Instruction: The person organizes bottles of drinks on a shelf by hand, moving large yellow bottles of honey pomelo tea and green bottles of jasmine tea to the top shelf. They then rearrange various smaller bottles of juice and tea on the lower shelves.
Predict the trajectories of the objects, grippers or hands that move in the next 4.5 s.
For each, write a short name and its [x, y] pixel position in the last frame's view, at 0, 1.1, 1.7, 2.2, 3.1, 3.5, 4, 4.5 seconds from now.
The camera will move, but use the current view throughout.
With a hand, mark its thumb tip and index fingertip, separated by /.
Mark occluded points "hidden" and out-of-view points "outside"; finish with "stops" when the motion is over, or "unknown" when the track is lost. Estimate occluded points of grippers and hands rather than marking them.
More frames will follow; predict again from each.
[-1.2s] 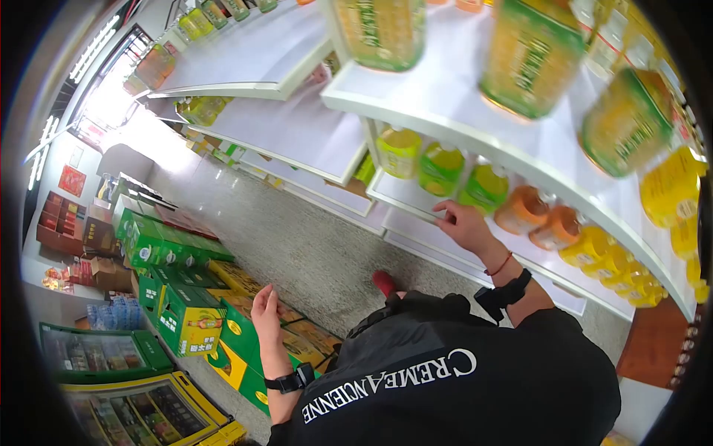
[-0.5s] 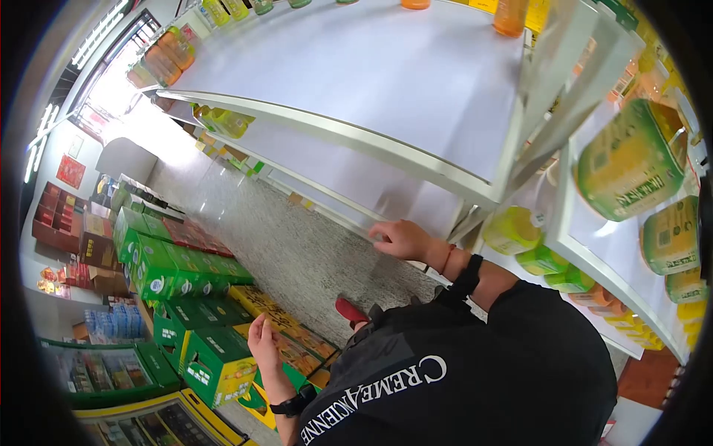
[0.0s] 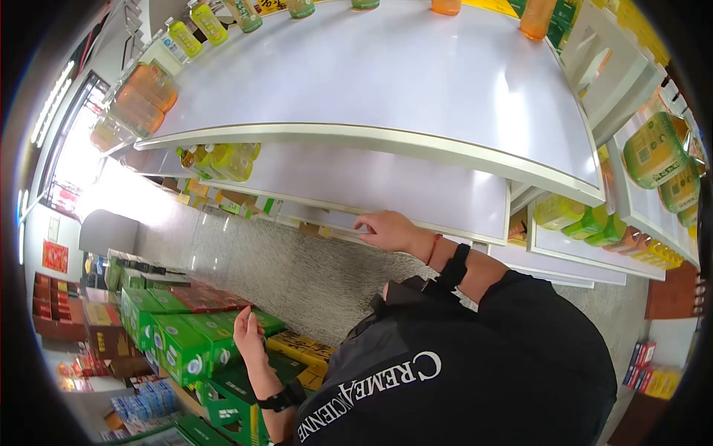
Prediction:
large yellow-green tea bottle: [235, 162] [228, 169] [244, 171] [368, 215] [504, 210] stops
large yellow-green tea bottle: [214, 161] [206, 162] [214, 162] [221, 173] [428, 186] [453, 187] [456, 189] [470, 193]
left hand: [252, 314]/[250, 308] [193, 169]/[187, 158] [201, 150]/[201, 143] [213, 156]/[212, 152] [434, 165]/[431, 160] [464, 167]/[462, 160] [465, 165]/[467, 152] [490, 177]/[486, 161]
right hand: [361, 238]/[359, 228] [203, 163]/[212, 150] [227, 163]/[235, 153] [350, 202]/[364, 192] [516, 201]/[519, 189] [514, 190]/[517, 177] stops

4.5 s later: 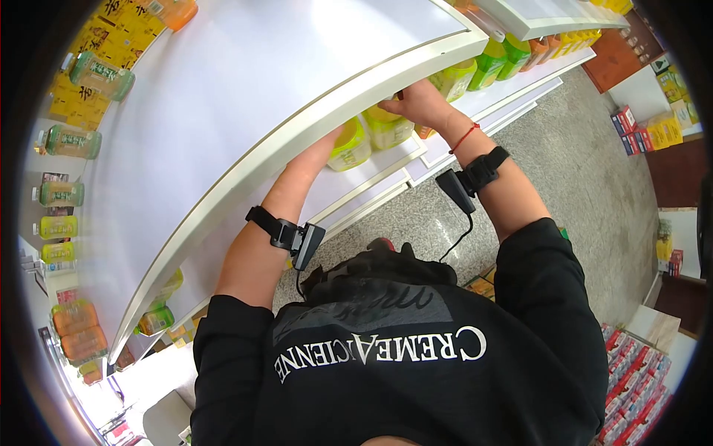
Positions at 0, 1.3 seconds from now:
left hand: [348, 114]/[334, 103] [329, 155]/[320, 141]
right hand: [382, 105]/[379, 86] [412, 102]/[409, 88]

